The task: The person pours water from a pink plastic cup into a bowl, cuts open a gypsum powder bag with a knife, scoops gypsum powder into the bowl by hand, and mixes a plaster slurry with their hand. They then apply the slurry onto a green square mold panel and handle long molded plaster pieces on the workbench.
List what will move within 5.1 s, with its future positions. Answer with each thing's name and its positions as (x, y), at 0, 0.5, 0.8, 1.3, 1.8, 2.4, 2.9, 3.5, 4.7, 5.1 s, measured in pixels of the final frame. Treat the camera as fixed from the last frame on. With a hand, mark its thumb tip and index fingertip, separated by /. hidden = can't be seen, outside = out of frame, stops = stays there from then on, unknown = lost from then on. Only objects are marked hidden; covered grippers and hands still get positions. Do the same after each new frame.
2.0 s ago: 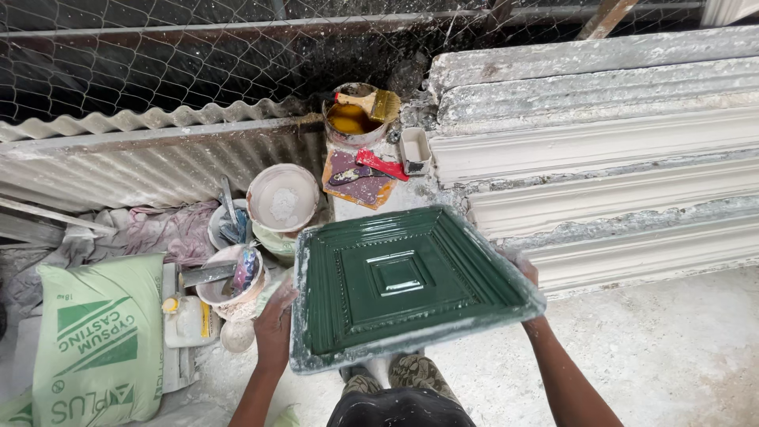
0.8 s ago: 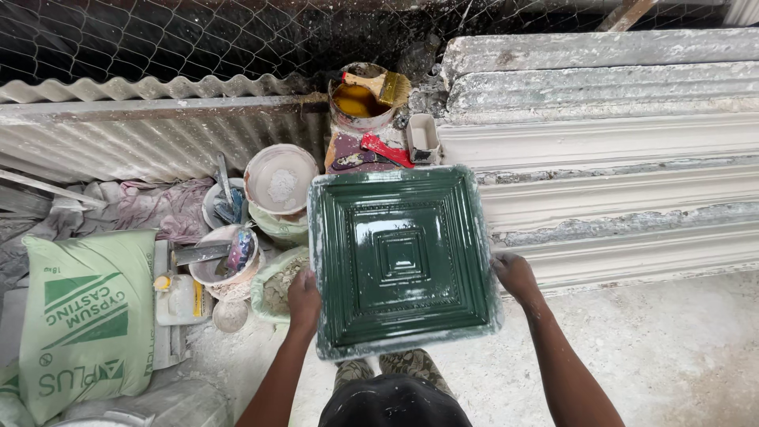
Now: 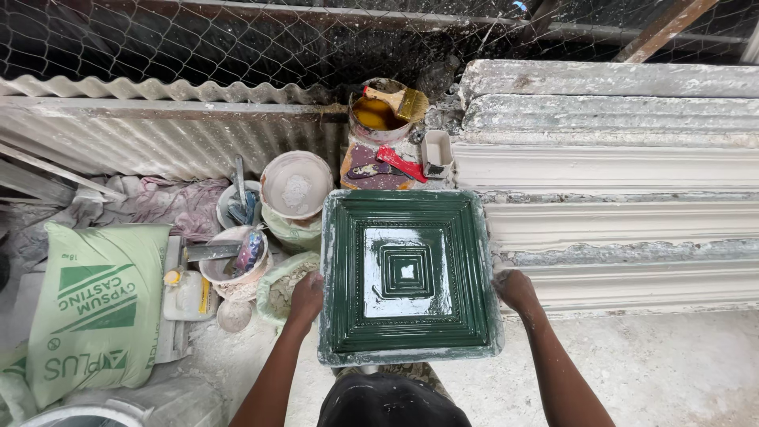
long white plaster cornice strip: (634, 288) (634, 288) (634, 288) (634, 288) (634, 288) (634, 288) (634, 288) (634, 288) (634, 288) (683, 288)
left hand: (318, 274)/(321, 277) (289, 293)/(288, 294) (283, 307)/(285, 307) (279, 330)/(288, 329) (239, 279)/(242, 285) (278, 274)/(281, 275) (337, 241)/(330, 223) (514, 325)/(498, 296) (479, 295)/(448, 298) (456, 289)/(432, 299)
right hand: (490, 279)/(495, 280) (495, 267)/(498, 262) (462, 265)/(457, 259) (361, 287)/(357, 283) (286, 284)/(286, 276) (326, 290)/(327, 287) (438, 332)/(435, 320) (603, 411)/(590, 396) (636, 294)/(616, 294) (652, 303)/(633, 308)

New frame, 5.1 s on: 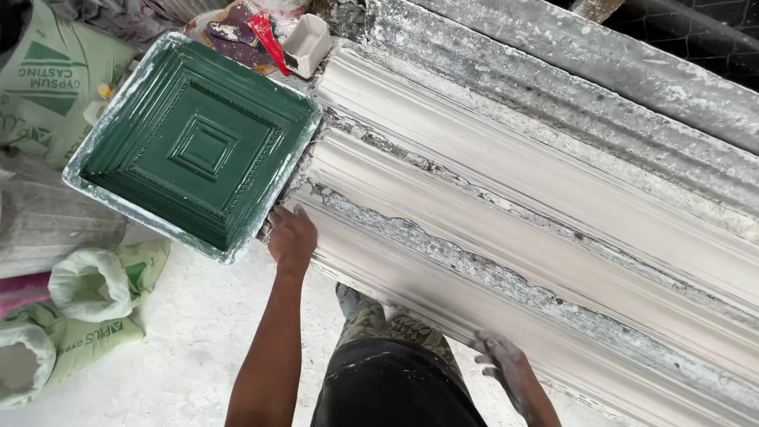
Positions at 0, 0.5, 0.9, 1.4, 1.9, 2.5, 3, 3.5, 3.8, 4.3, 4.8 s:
long white plaster cornice strip: (510, 326) (516, 332) (578, 364) (556, 360) (533, 347) (524, 343) (516, 340) (524, 347) (531, 346) (551, 345) (559, 341)
left hand: (301, 210)/(276, 208) (301, 210)/(282, 211) (290, 215)/(270, 208) (293, 212)/(266, 218) (289, 210)/(279, 227) (296, 217)/(278, 223) (303, 212)/(283, 218) (328, 221)/(313, 231) (353, 241)/(340, 247) (391, 254)/(374, 250) (399, 259)/(386, 258)
right hand: (491, 331)/(477, 328) (514, 360)/(501, 355) (519, 369)/(508, 366) (505, 363)/(510, 360) (514, 364)/(515, 362) (526, 367)/(528, 365) (533, 370)/(534, 367) (546, 375)/(556, 373) (562, 389)/(580, 386) (603, 397)/(611, 382) (615, 381)/(629, 372)

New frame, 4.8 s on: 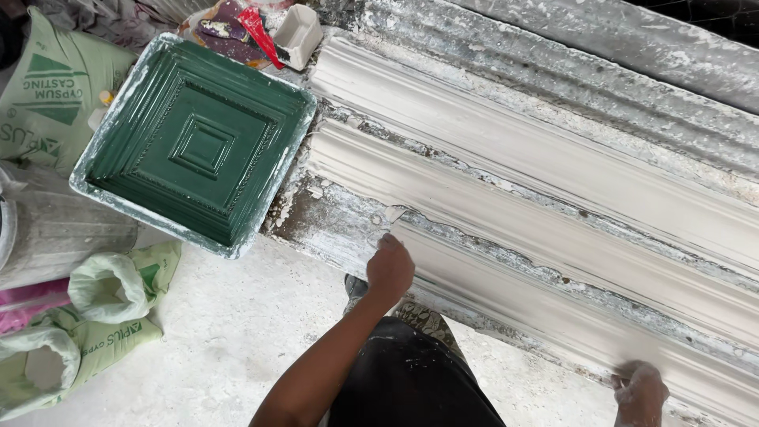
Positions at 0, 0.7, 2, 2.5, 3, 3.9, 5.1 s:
round bowl of plaster slurry: (196, 20) (196, 20) (196, 20) (247, 72) (248, 78) (147, 50) (346, 223)
long white plaster cornice strip: (569, 320) (472, 353) stops
left hand: (403, 246)/(389, 246) (293, 200)/(291, 202) (114, 92)/(112, 86) (223, 87)/(220, 82) (216, 75)/(214, 80) (125, 55)/(124, 50) (291, 184)/(289, 187)
right hand: (626, 356)/(641, 348) (457, 246)/(467, 229) (161, 47)/(164, 37) (261, 83)/(277, 87) (296, 91)/(307, 94) (203, 67)/(210, 69) (417, 248)/(420, 255)

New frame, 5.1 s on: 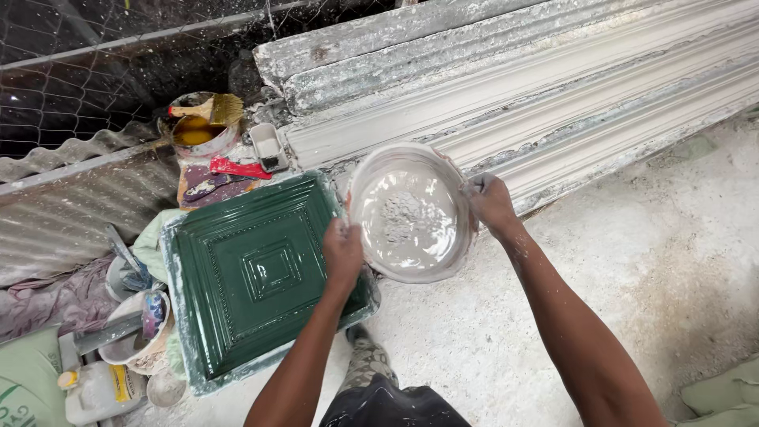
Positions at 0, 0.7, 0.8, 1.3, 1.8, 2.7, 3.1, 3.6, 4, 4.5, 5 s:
left hand: (355, 225)/(354, 230) (371, 242)/(366, 240) (370, 242)/(362, 240) (347, 272)/(362, 275) (356, 268)/(351, 264) (361, 247)/(352, 240) (360, 222)/(348, 218) stops
right hand: (461, 186)/(464, 191) (463, 196)/(464, 201) (462, 194)/(461, 199) (441, 196)/(435, 187) (392, 202)/(387, 201) (386, 215)/(394, 221) (410, 239)/(414, 242) (405, 227)/(407, 224) (391, 215)/(393, 217) (393, 236)/(394, 238) (407, 252)/(412, 239)

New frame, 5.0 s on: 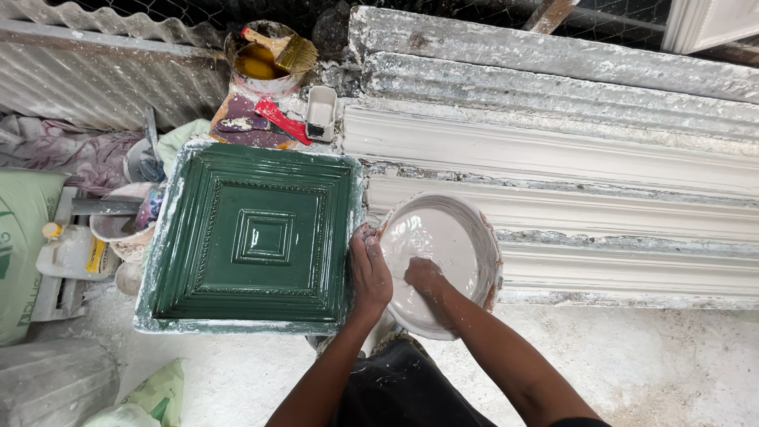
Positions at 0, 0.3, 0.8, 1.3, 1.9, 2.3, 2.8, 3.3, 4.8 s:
left hand: (372, 239)/(366, 226) (373, 238)/(367, 225) (376, 239)/(370, 225) (379, 241)/(374, 231) (383, 245)/(377, 233) stops
right hand: (410, 276)/(422, 265) (407, 266)/(416, 259) (407, 259)/(413, 260) (419, 267)/(429, 272) (433, 253)/(427, 260) (421, 260)/(421, 260) (410, 280)/(430, 283) (405, 272)/(417, 277) (399, 265)/(408, 266)

